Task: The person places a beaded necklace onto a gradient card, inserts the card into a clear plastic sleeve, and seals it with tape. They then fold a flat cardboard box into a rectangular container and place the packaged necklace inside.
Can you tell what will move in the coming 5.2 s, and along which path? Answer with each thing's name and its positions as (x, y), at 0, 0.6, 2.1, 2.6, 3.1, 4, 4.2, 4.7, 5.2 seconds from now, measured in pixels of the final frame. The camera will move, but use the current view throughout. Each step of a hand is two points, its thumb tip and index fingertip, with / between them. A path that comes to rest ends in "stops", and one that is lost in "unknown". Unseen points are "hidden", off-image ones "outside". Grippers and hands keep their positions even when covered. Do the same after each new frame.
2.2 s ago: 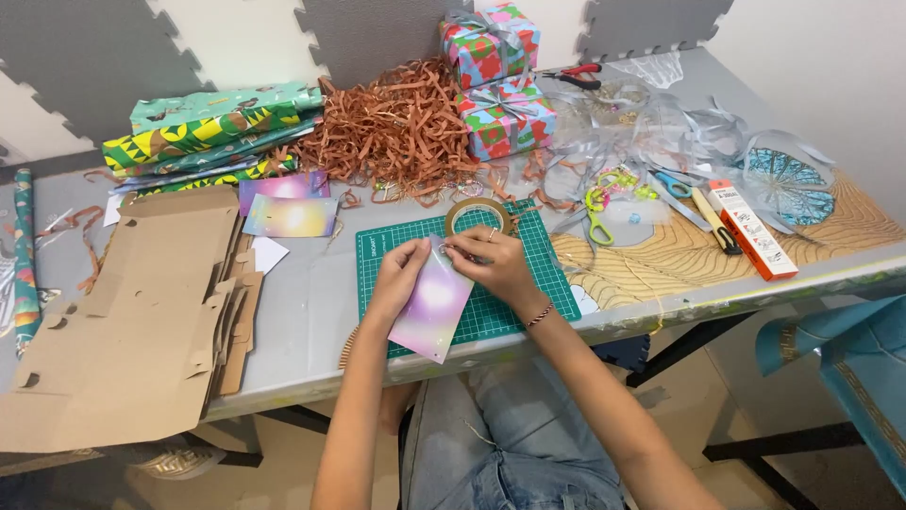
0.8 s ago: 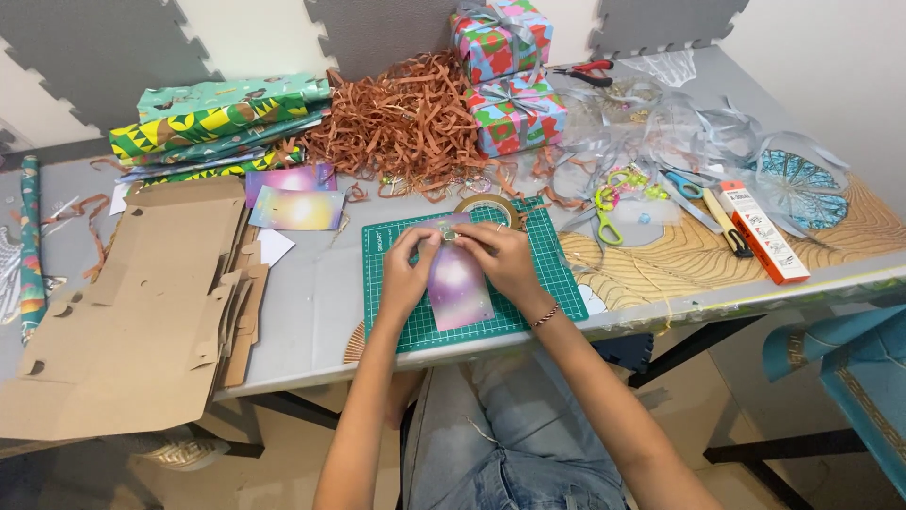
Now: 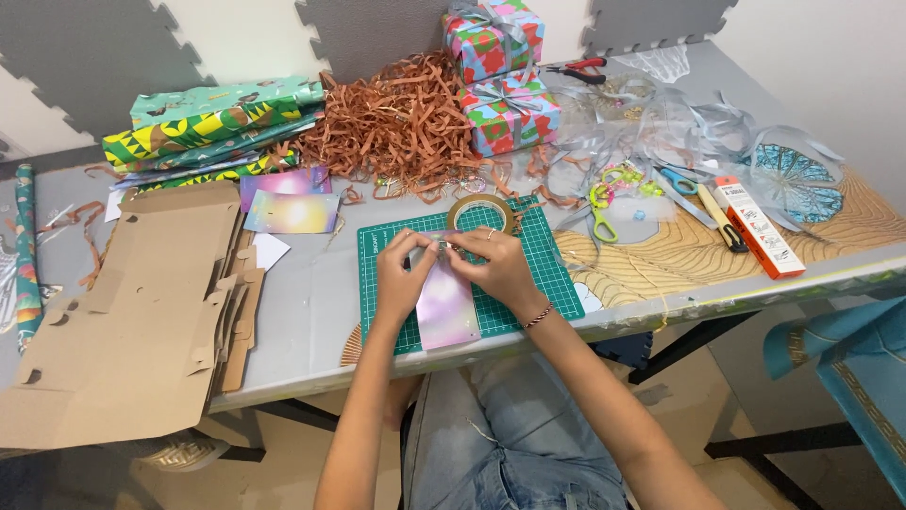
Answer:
purple gradient card: (444, 297) (450, 301) (451, 315) (453, 286) (463, 293) (480, 283) (464, 274) (445, 283) (449, 292)
beaded necklace loop with metal clasp: (443, 246) (447, 244) (473, 263) (454, 247) (445, 249) (453, 242) (457, 241) (448, 244) (445, 246)
left hand: (436, 242)/(436, 254) (437, 243)/(445, 244) (421, 234)/(460, 241) (417, 255)/(393, 228) (423, 274)/(401, 235) (448, 263)/(423, 220) (425, 245)/(411, 237) (414, 233)/(448, 237) (415, 236)/(451, 243)
right hand: (446, 248)/(441, 239) (453, 244)/(450, 234) (462, 237)/(461, 222) (449, 249)/(447, 232) (444, 254)/(442, 240) (450, 244)/(448, 227) (456, 246)/(454, 229) (451, 245)/(448, 236) (446, 247)/(444, 243)

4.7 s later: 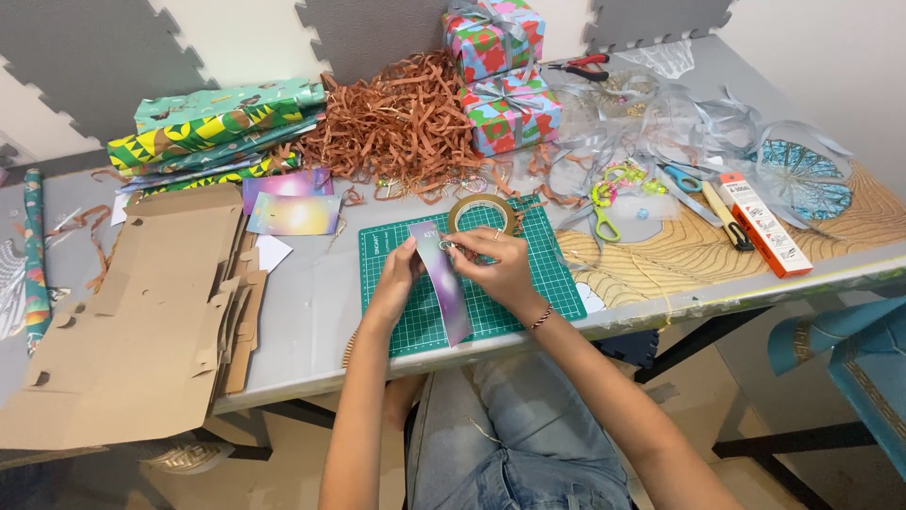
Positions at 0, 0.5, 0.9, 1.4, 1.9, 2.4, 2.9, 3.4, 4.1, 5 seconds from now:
purple gradient card: (443, 283) (446, 293) (432, 295) (430, 293) (420, 282) (435, 281) (438, 298) (430, 307) (429, 318) (427, 323)
left hand: (412, 234)/(447, 237) (413, 237)/(450, 243) (409, 234)/(446, 242) (403, 227)/(444, 234) (402, 226)/(417, 221) (402, 231)/(437, 233) (417, 258)/(411, 228) (432, 242)/(436, 249) (437, 249)/(442, 257) (443, 253)/(446, 260)
right hand: (449, 246)/(445, 237) (443, 248)/(441, 244) (438, 252)/(435, 250) (438, 250)/(434, 244) (448, 243)/(442, 226) (452, 230)/(441, 221) (448, 242)/(436, 232) (446, 245)/(432, 229) (446, 257)/(456, 256) (445, 260)/(456, 259)

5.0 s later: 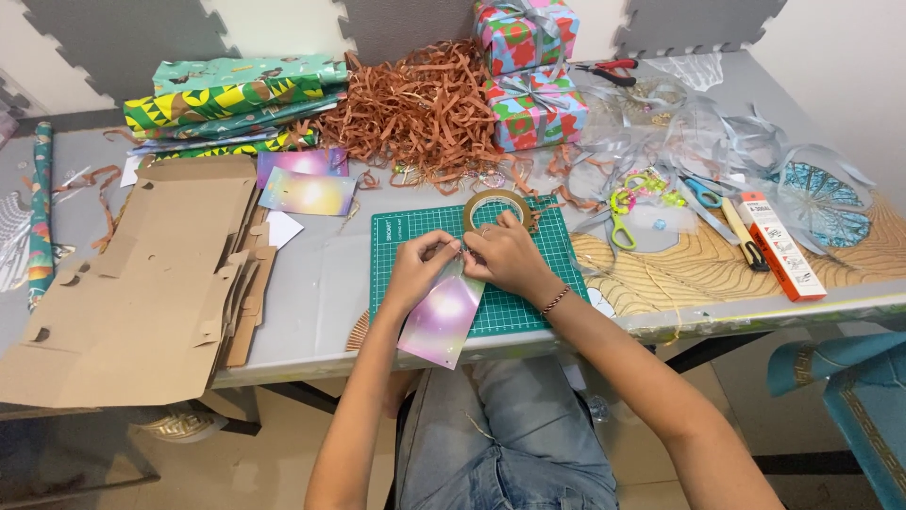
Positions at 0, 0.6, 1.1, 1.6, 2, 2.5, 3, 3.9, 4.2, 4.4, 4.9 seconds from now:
purple gradient card: (442, 313) (447, 251) (456, 325) (473, 296) (469, 281) stops
beaded necklace loop with metal clasp: (463, 249) (467, 243) (474, 232) (484, 255) (477, 236) (472, 258) (465, 256) (462, 253) hidden hidden hidden
left hand: (462, 244)/(465, 251) (409, 220)/(390, 206) (470, 249)/(458, 241) (443, 253)/(430, 253) (437, 229)/(433, 235) (469, 253)/(469, 257) (455, 246)/(456, 268) (455, 248)/(459, 271) (432, 226)/(447, 254) (445, 260)/(427, 252) (443, 244)/(436, 268)
right hand: (462, 251)/(472, 252) (461, 244)/(475, 243) (473, 225)/(482, 244) (481, 225)/(485, 243) (473, 240)/(483, 248) (472, 259)/(488, 276) (466, 261)/(456, 248) (461, 256)/(465, 255) (465, 257)/(468, 260) stops

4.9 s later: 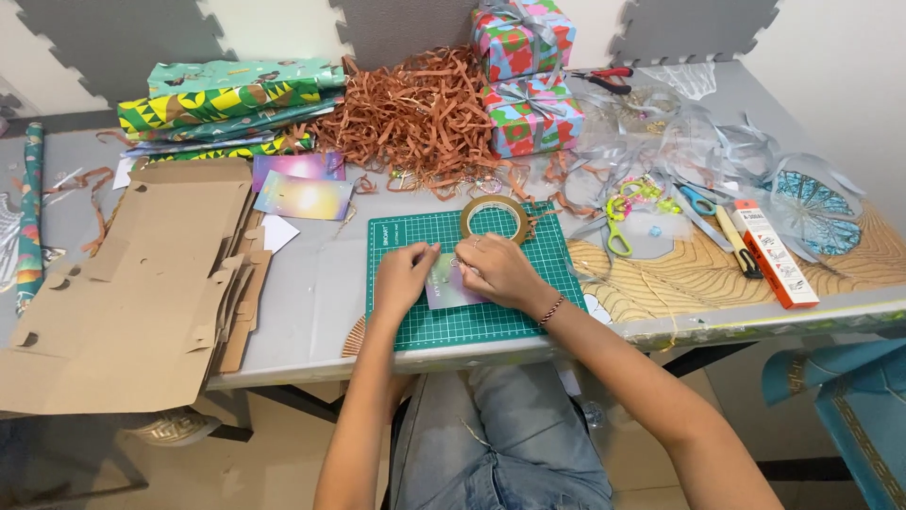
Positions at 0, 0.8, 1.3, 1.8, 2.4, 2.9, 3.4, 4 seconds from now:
purple gradient card: (460, 280) (440, 282) (462, 303) (450, 305) (455, 312) (464, 321) (469, 320) (458, 311)
beaded necklace loop with metal clasp: hidden (451, 308) (476, 324) (490, 331) (501, 336) (505, 340) (488, 339) (468, 339)
left hand: (438, 249)/(431, 273) (408, 299)/(409, 338) (458, 329)/(479, 309) (473, 335)/(479, 341) (477, 332)/(471, 363) (468, 337)/(483, 350) (507, 367)/(458, 330) (451, 337)/(445, 382)
right hand: (459, 265)/(464, 268) (450, 308)/(466, 304) (477, 322)/(488, 316) (491, 331)/(499, 322) (504, 336)/(510, 325) (510, 339)/(521, 332) (501, 337)/(515, 331) (496, 298)/(492, 285)

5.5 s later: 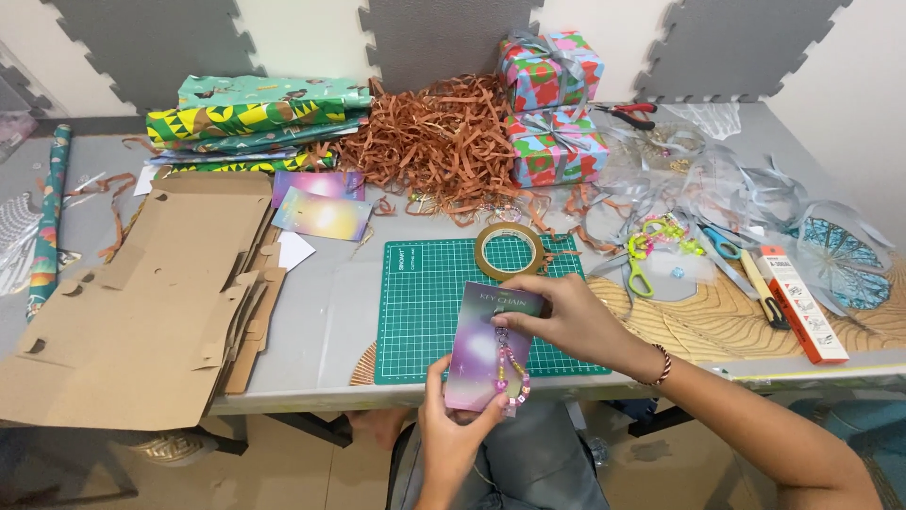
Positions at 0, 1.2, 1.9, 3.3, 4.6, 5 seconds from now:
purple gradient card: (488, 348) (484, 307) stops
beaded necklace loop with metal clasp: (511, 374) (490, 324) stops
clear plastic sleeve: hidden hidden (717, 194) (471, 220) (468, 271) (424, 271)
left hand: (506, 396)/(461, 360) (510, 416)/(523, 430) (485, 401)/(496, 414) (477, 231)/(471, 212) (462, 247)/(473, 239) (446, 226)/(445, 222)
right hand: (496, 322)/(494, 295) (536, 224)/(534, 216) (759, 194)/(784, 233) (502, 214)/(496, 197) (502, 235)/(498, 222) (488, 273)/(494, 257)

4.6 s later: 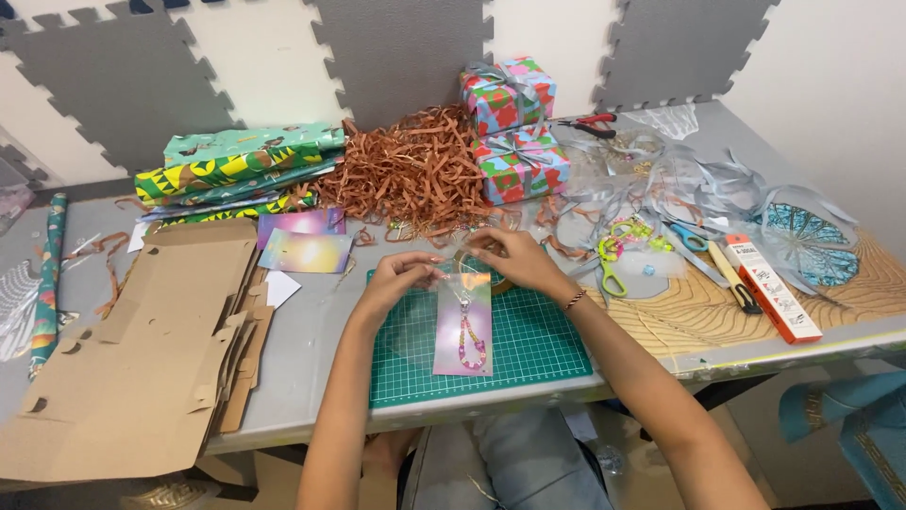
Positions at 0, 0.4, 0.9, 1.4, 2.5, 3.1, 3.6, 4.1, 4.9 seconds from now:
purple gradient card: (463, 324) (466, 323) (513, 220) (499, 215) (485, 247) (443, 243) (456, 261) stops
beaded necklace loop with metal clasp: (470, 339) (472, 336) (502, 232) (510, 237) (499, 258) (460, 240) (474, 255) (454, 264) (457, 265)
clear plastic sleeve: (443, 290) (402, 295) (418, 305) (436, 313) (439, 319) (435, 323) stops
left hand: (434, 269)/(445, 260) (418, 250)/(417, 247) (427, 258)/(420, 247) (446, 275)/(444, 263) (449, 278)/(446, 264) (445, 257)/(437, 250) (456, 277)/(427, 240) (453, 278)/(450, 277) (458, 288)/(454, 284)
right hand: (471, 253)/(468, 241) (462, 290)/(466, 274) (534, 197)/(547, 168) (525, 191)/(539, 170) (496, 219)/(505, 196) (472, 263)/(472, 247) (479, 246)/(475, 249) (474, 274)/(464, 252) (471, 271)/(469, 268)

